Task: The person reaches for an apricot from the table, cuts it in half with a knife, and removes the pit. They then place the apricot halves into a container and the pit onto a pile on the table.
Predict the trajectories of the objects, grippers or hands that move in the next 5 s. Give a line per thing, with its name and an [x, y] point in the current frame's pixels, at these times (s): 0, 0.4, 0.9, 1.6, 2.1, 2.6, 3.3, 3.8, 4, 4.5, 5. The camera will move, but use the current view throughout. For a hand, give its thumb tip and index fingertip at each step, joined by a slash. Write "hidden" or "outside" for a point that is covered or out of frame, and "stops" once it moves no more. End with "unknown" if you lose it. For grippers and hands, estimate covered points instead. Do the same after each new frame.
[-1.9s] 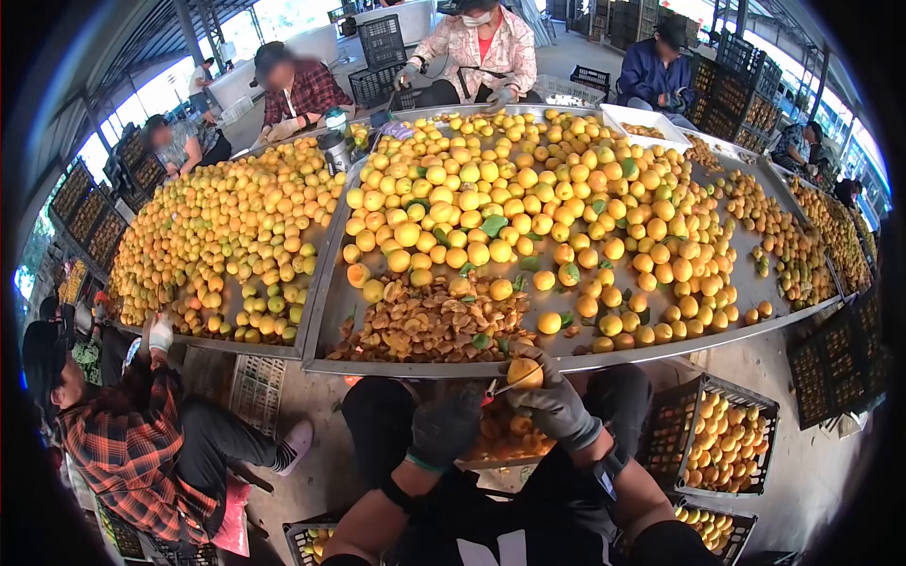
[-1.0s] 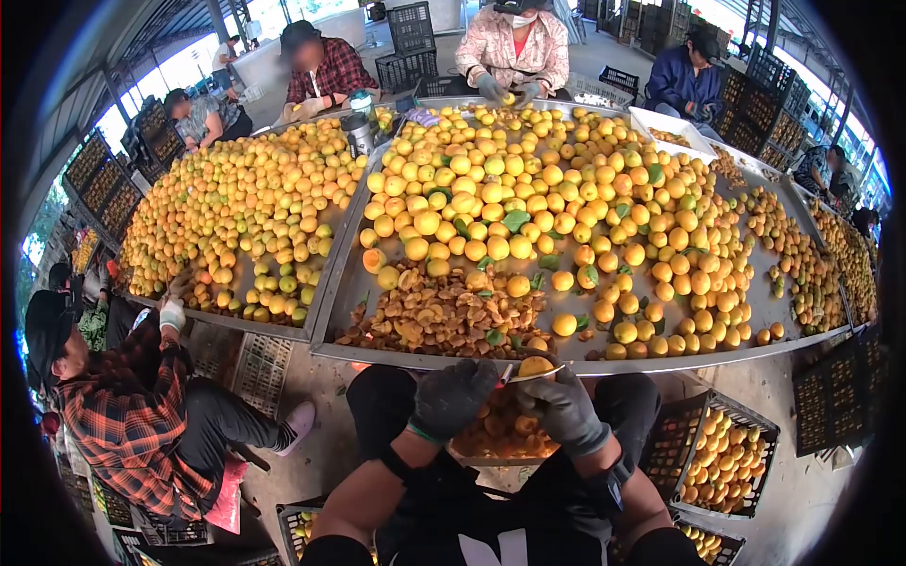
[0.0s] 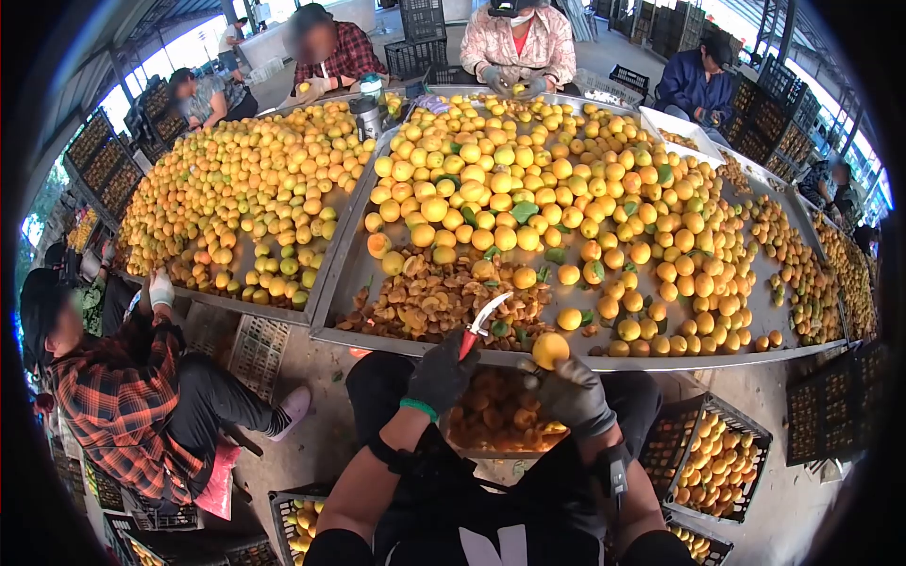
red-handled curved knife: [476, 327] [503, 349] [475, 333] [514, 400] [513, 418] [518, 399] [508, 442] [513, 443] [513, 441] [517, 429] [515, 418]
yellow apricot: [551, 351] [543, 358] [547, 351] [540, 403] [539, 420] [538, 414] [556, 429] [556, 434] [556, 434] [542, 415] [542, 401]
left hand: [471, 352]/[457, 335] [497, 373]/[488, 354] [477, 359]/[461, 343] [508, 416]/[502, 389] [510, 432]/[513, 405] [528, 428]/[521, 375] [501, 445]/[517, 414] [500, 445]/[511, 422] [497, 444]/[510, 420] [513, 437]/[508, 406] [512, 431]/[507, 398]
right hand: [560, 361]/[545, 334] [573, 361]/[526, 336] [560, 359]/[548, 334] [524, 424]/[532, 388] [523, 431]/[534, 401] [529, 426]/[527, 401] [548, 453]/[554, 411] [545, 459]/[558, 418] [532, 455]/[555, 414] [545, 421]/[538, 394] [525, 420]/[536, 387]

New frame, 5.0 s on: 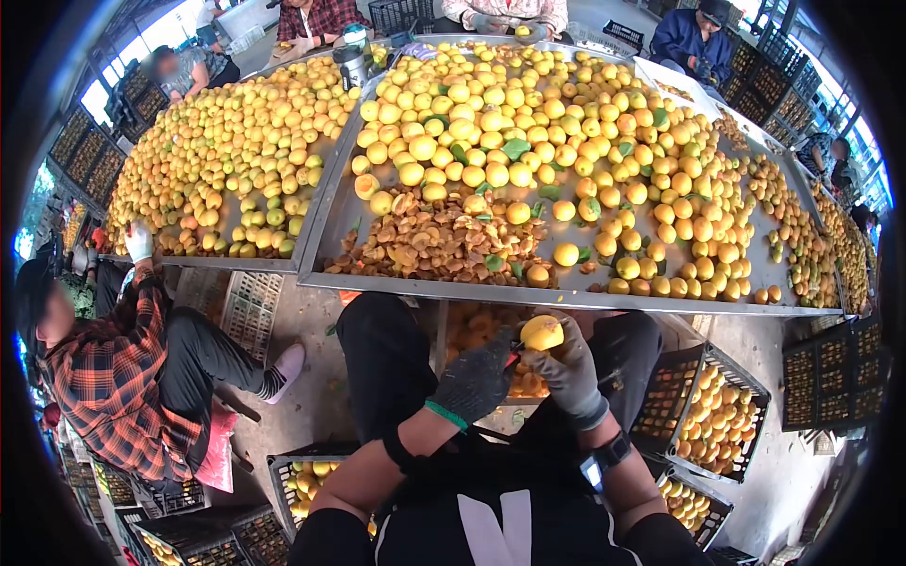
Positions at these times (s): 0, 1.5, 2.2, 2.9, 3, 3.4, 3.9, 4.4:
red-handled curved knife: [514, 355] [512, 363] [517, 372] [513, 365] [511, 364] [505, 379] [494, 381] [498, 388]
yellow apricot: [542, 334] [529, 349] [541, 355] [539, 352] [537, 347] [535, 357] [532, 360] [538, 372]
left hand: [511, 371]/[504, 334] [497, 375]/[499, 346] [514, 373]/[523, 321] [519, 376]/[526, 322] [515, 368]/[524, 318] [511, 383]/[519, 328] [497, 390]/[498, 350] [498, 397]/[495, 367]
right hand: [525, 354]/[535, 319] [532, 349]/[514, 336] [533, 359]/[524, 341] [527, 365]/[535, 324] [528, 356]/[538, 318] [528, 370]/[529, 336] [570, 354]/[530, 335] [552, 383]/[544, 342]

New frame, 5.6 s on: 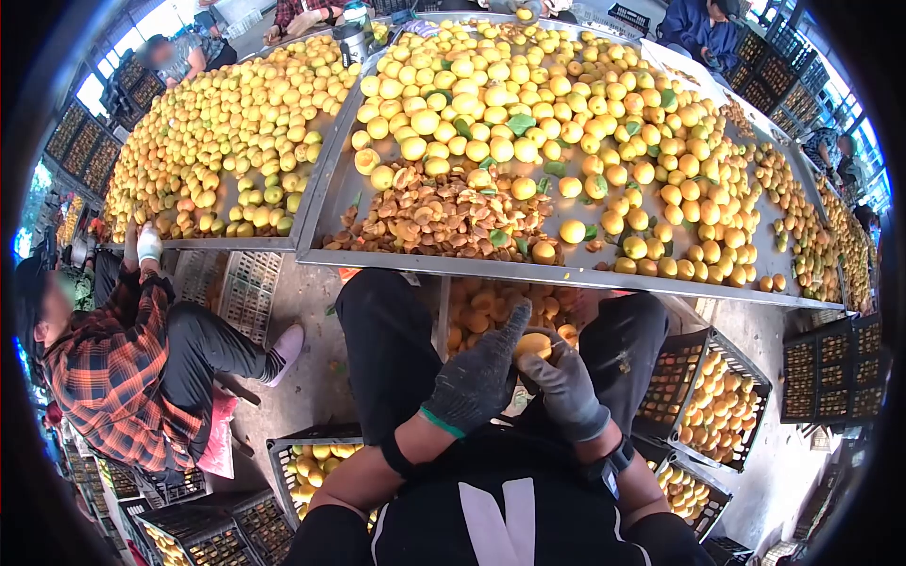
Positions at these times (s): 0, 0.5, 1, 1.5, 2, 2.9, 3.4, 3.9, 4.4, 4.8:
red-handled curved knife: [511, 368] [507, 361] [503, 354] [506, 357] [511, 365] [481, 343] [495, 368] [511, 382] [519, 377] [512, 364]
yellow apricot: [532, 350] [532, 360] [523, 347] [518, 350] [523, 358] [556, 336] [553, 361] [543, 364] [540, 362] [539, 353]
left hand: [514, 367]/[518, 304] [523, 371]/[539, 321] [505, 366]/[509, 309] [508, 366]/[505, 312] [515, 377]/[522, 321] [501, 370]/[495, 320] [516, 377]/[512, 333] [509, 385]/[515, 352] [508, 377]/[517, 359] [515, 370]/[514, 338]
right hand: [519, 357]/[519, 333] [511, 380]/[525, 336] [536, 341]/[519, 336] [499, 362]/[518, 334] [508, 371]/[520, 339] [553, 352]/[546, 322] [537, 391]/[542, 337] [520, 390]/[531, 340] [523, 389]/[523, 342] [522, 372]/[531, 326]

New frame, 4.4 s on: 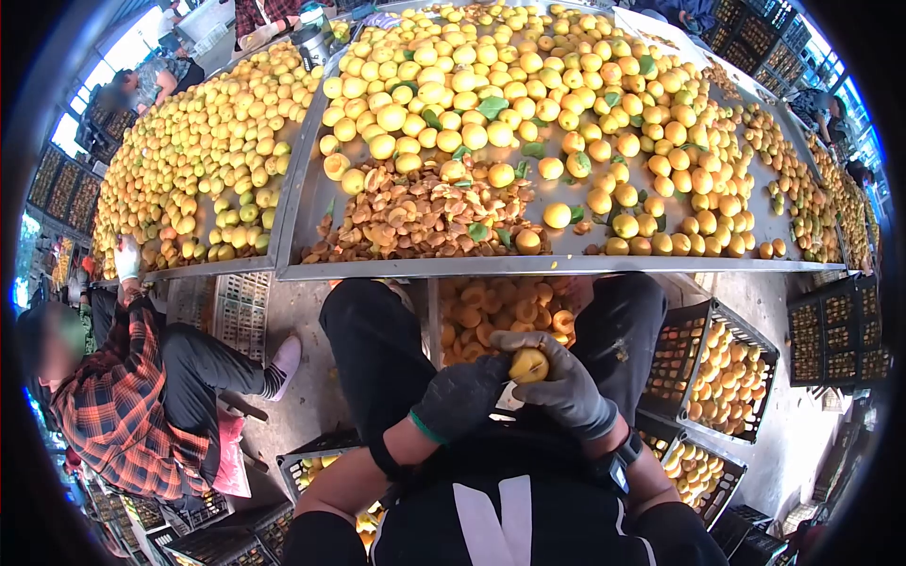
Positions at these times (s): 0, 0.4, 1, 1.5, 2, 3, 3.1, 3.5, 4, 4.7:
red-handled curved knife: [511, 379] [502, 367] [511, 363] [506, 376] [500, 391] [510, 370] [511, 368] [515, 360] [511, 358] [505, 348]
yellow apricot: [528, 366] [527, 356] [521, 356] [517, 360] [514, 377] [512, 348] [516, 351] [511, 359] [511, 355] [508, 348]
left hand: [499, 380]/[507, 360] [505, 373]/[502, 339] [508, 367]/[514, 316] [504, 370]/[510, 316] [517, 391]/[522, 340] [500, 354]/[501, 299] [502, 352]/[506, 302] [511, 357]/[507, 303] [516, 354]/[510, 303] [509, 350]/[496, 294]
right hand: [513, 396]/[509, 346] [511, 377]/[517, 326] [505, 380]/[517, 311] [509, 378]/[509, 332] [493, 401]/[511, 339] [505, 361]/[526, 314] [507, 359]/[518, 317] [486, 373]/[520, 308] [494, 370]/[522, 306] [477, 367]/[509, 313]

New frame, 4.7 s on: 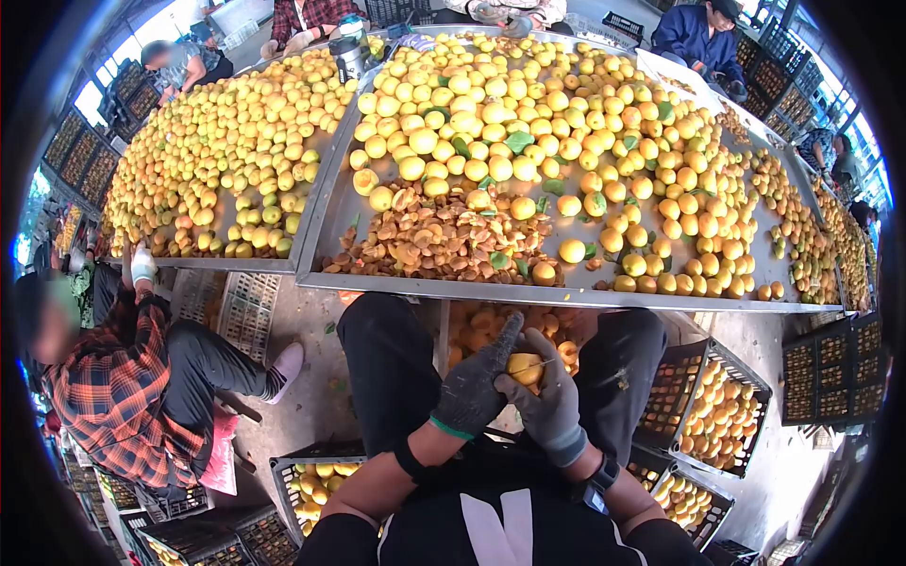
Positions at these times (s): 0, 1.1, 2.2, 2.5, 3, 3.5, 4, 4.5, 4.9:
yellow apricot: [525, 369] [529, 351] [527, 341] [532, 347] [533, 350] [528, 348] [531, 345] [530, 343] [534, 353]
left hand: [524, 372]/[517, 319] [515, 352]/[520, 312] [512, 355]/[507, 314] [521, 355]/[508, 300] [526, 364]/[519, 323] [520, 350]/[515, 322] [517, 347]/[514, 328] [522, 347]/[517, 317] [521, 363]/[531, 327]
right hand: [496, 385]/[528, 338] [521, 354]/[529, 326] [506, 351]/[549, 308] [519, 355]/[535, 323] [511, 366]/[523, 322] [501, 355]/[539, 324] [507, 343]/[536, 328] [514, 345]/[528, 329] [526, 365]/[533, 343]

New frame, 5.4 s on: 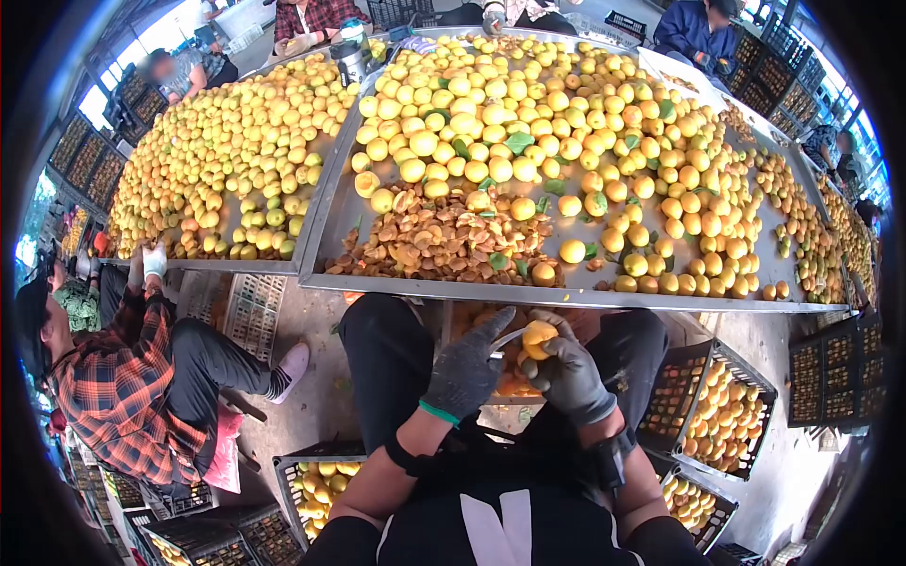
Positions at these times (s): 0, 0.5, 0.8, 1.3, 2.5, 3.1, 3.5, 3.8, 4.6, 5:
red-handled curved knife: [497, 347] [492, 343] [501, 340] [502, 361] [473, 320] [486, 320] [456, 320] [469, 348] [450, 352] [436, 346]
yellow apricot: [539, 340] [541, 347] [527, 346] [525, 361] [526, 377] [548, 360] [516, 381] [493, 407] [515, 388] [519, 391]
left hand: [495, 354]/[509, 313] [516, 362]/[518, 311] [520, 368]/[533, 314] [529, 383]/[540, 337] [508, 337]/[482, 287] [513, 339]/[478, 278] [494, 312]/[488, 272] [503, 325]/[507, 281] [446, 313]/[465, 305] [434, 312]/[442, 294]
right hand: [552, 343]/[534, 318] [543, 355]/[527, 333] [527, 359]/[516, 338] [527, 358]/[510, 345] [533, 366]/[518, 356] [551, 341]/[545, 327] [517, 358]/[501, 349] [484, 386]/[463, 389] [526, 379]/[504, 373] [531, 365]/[513, 364]

